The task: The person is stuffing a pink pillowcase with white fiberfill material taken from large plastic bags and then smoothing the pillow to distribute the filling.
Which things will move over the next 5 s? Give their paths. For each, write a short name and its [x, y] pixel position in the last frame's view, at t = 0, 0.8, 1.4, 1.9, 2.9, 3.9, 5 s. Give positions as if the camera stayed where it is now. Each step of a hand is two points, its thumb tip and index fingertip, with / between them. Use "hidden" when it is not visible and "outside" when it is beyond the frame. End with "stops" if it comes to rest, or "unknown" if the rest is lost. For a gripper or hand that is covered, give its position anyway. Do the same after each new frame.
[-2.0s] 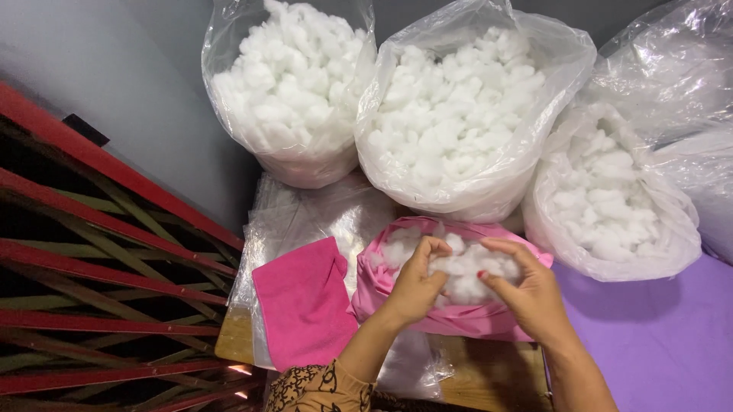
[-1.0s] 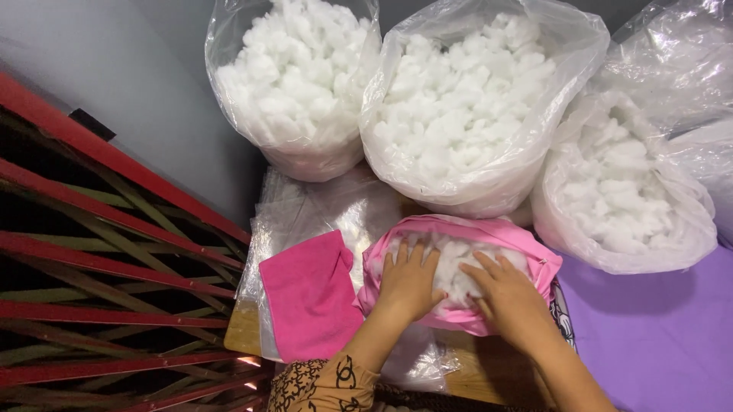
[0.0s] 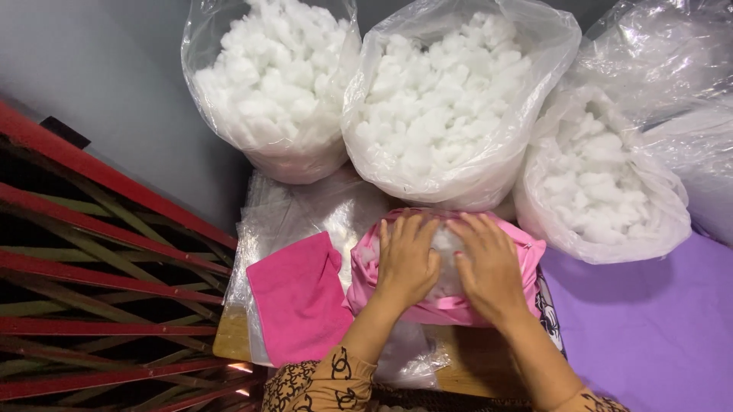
handful of white fiberfill: hidden hidden hidden [596, 193] [621, 183] [455, 263] [443, 277]
left hand: [429, 254]/[438, 224] [439, 257]/[440, 227] [531, 258]/[528, 213] [591, 208]/[586, 205] [590, 177]/[597, 165] [450, 260]/[443, 247] [433, 234]/[444, 240]
right hand: [459, 252]/[448, 223] [440, 260]/[440, 230] [548, 234]/[552, 202] [597, 217]/[589, 208] [670, 180]/[662, 155] [471, 278]/[454, 255] [430, 284]/[426, 268]

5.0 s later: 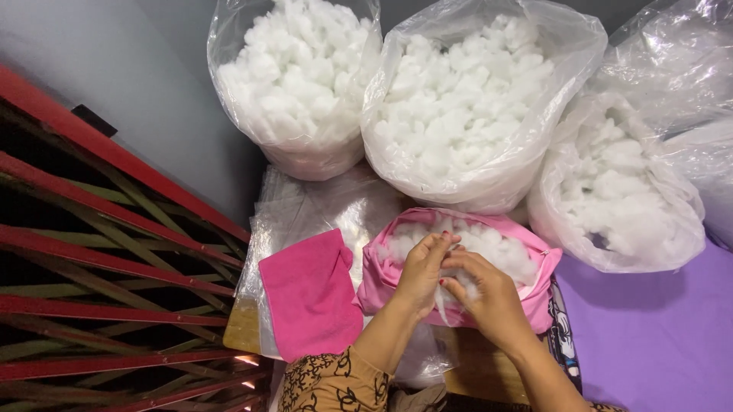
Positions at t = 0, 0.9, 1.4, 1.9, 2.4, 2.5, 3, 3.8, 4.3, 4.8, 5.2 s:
handful of white fiberfill: hidden hidden hidden hidden hidden hidden hidden [623, 143] [677, 151] [520, 250] [482, 258]
left hand: [444, 233]/[455, 239] [444, 272]/[440, 249] [480, 274]/[474, 237] [447, 267]/[442, 239] [441, 284]/[451, 244] [435, 266]/[438, 240] [460, 252]/[456, 218] [599, 146]/[606, 145] [630, 158]/[642, 152] [486, 252]/[492, 234] [461, 257]/[473, 234]
right hand: [441, 281]/[437, 266] [498, 290]/[467, 262] [534, 239]/[531, 218] [467, 271]/[470, 245] [455, 261]/[451, 238] [455, 270]/[453, 249] [464, 240]/[467, 220] [619, 154]/[616, 130] [693, 160]/[690, 156] [540, 247]/[540, 231] [499, 252]/[493, 229]

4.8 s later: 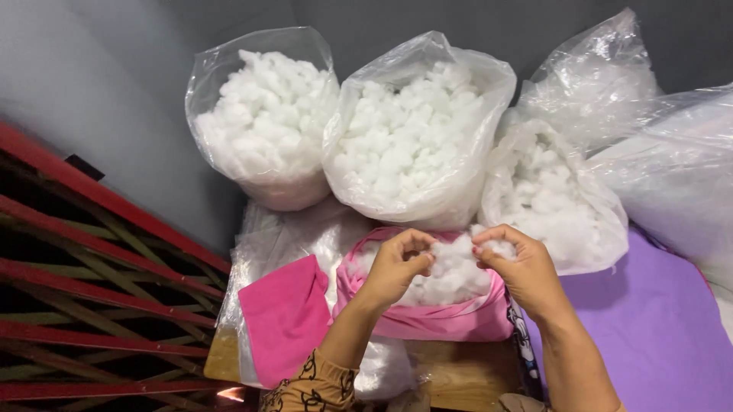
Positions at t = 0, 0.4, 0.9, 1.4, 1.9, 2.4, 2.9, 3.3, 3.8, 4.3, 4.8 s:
light pink pillowcase: [424, 286] [424, 286] [424, 286] [424, 286] [422, 285] [427, 282] [423, 285] [421, 283] [422, 289] [414, 291] [404, 291]
handful of white fiberfill: [458, 254] [433, 267] [443, 262] [439, 265] [418, 277] hidden hidden hidden hidden hidden hidden
left hand: [432, 259]/[437, 243] [417, 268]/[426, 246] [425, 268]/[422, 241] [418, 264]/[420, 253] [404, 297]/[402, 264] [367, 262]/[359, 243] [354, 263]/[355, 254] [339, 276]/[335, 276] [341, 270]/[342, 269] [336, 267]/[336, 253] [294, 262]/[309, 259]
right hand: [475, 251]/[474, 237] [447, 260]/[441, 239] [472, 252]/[458, 226] [467, 246]/[446, 224] [424, 306]/[421, 273] [398, 289]/[390, 263] [493, 268]/[491, 256] [525, 256]/[520, 248] [392, 303]/[382, 280] [502, 269]/[501, 266] [534, 242]/[531, 236]

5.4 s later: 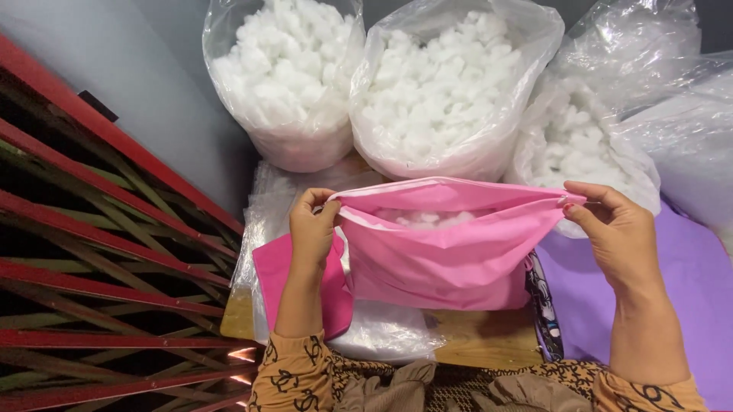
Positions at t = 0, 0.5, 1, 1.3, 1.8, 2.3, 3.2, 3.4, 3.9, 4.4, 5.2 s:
light pink pillowcase: [444, 243] [441, 249] [442, 261] [445, 252] [451, 256] [444, 252] stops
handful of white fiberfill: hidden hidden hidden hidden hidden hidden hidden [585, 151] [590, 160] [620, 121] [445, 223]
left hand: [338, 203]/[336, 198] [356, 213]/[353, 213] [346, 250]/[362, 220] [362, 258]/[374, 237] [402, 242]/[401, 238] [438, 227]/[432, 209] [528, 215]/[528, 184] [573, 183]/[582, 152] [576, 158]/[581, 154] [592, 127]/[580, 120] [427, 219]/[430, 213]
right hand: [565, 208]/[567, 185] [504, 223]/[505, 229] [515, 282]/[520, 234] [500, 250]/[506, 239] [483, 246]/[476, 233] [456, 237]/[455, 221] [556, 178]/[568, 152] [588, 153]/[594, 133] [598, 163]/[599, 151] [643, 126]/[654, 100] [464, 238]/[460, 206]

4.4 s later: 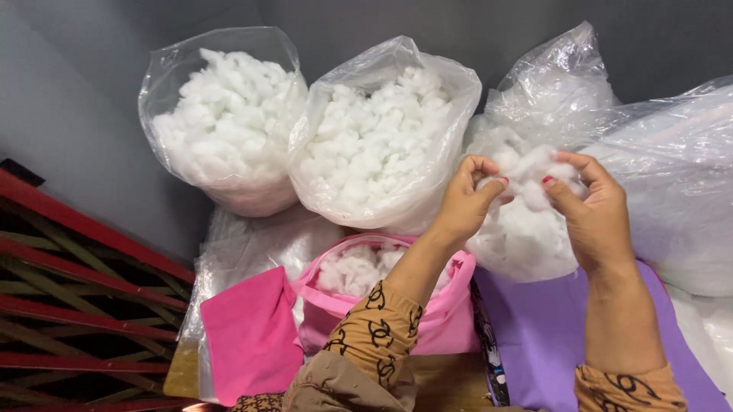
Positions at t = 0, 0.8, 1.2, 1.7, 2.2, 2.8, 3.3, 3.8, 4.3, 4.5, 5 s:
light pink pillowcase: [387, 300] [387, 300] [387, 300] [387, 300] [387, 300] [380, 302] [360, 296] stops
handful of white fiberfill: [527, 175] [385, 269] [399, 267] [377, 276] [377, 272] [380, 292] [413, 267] [410, 269] [378, 268] [400, 264] [392, 275]
left hand: [504, 180]/[494, 173] [369, 265]/[373, 258] [377, 269]/[378, 241] [357, 274]/[359, 248] [372, 271]/[372, 246] [360, 304]/[362, 285] [398, 286]/[387, 251] [371, 265]/[373, 245] [361, 248]/[364, 247] [345, 245]/[351, 239] [365, 301]/[374, 272]
right hand: [545, 181]/[552, 158] [401, 284]/[397, 252] [418, 267]/[420, 253] [408, 310]/[386, 286] [393, 285]/[380, 263] [411, 319]/[374, 308] [445, 239]/[433, 216] [449, 243]/[442, 225] [383, 285]/[379, 271] [429, 256]/[430, 253] [406, 287]/[395, 264]

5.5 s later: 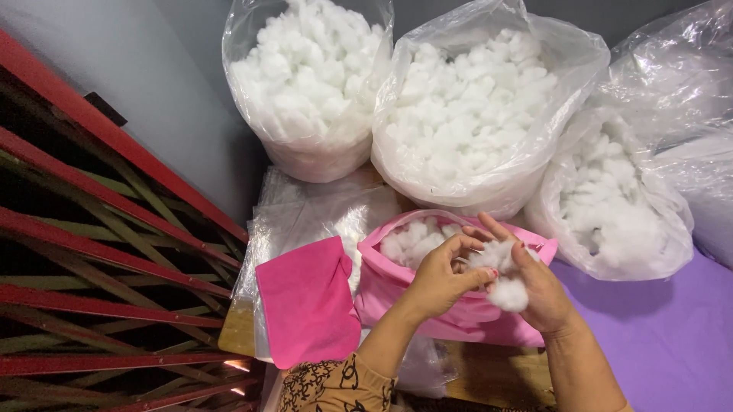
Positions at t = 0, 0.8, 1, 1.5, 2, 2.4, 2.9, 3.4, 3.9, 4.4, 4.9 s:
handful of white fiberfill: [498, 270] [472, 246] [455, 254] hidden hidden hidden hidden hidden hidden hidden hidden
left hand: [493, 276]/[484, 246] [426, 227]/[426, 225] [441, 269]/[449, 249] [436, 264]/[448, 237] [471, 278]/[471, 259] [429, 247]/[433, 243] [442, 249]/[448, 222] [424, 298]/[423, 266] [427, 265]/[426, 240] [417, 254]/[413, 229] [366, 240]/[370, 243]
right hand: [517, 240]/[484, 215] [519, 236]/[518, 228] [460, 265]/[454, 237] [510, 290]/[498, 255] [488, 277]/[482, 248] [463, 283]/[455, 254] [453, 253]/[454, 235] [453, 296]/[451, 264] [432, 284]/[430, 259] [547, 254]/[542, 233] [565, 246]/[559, 239]

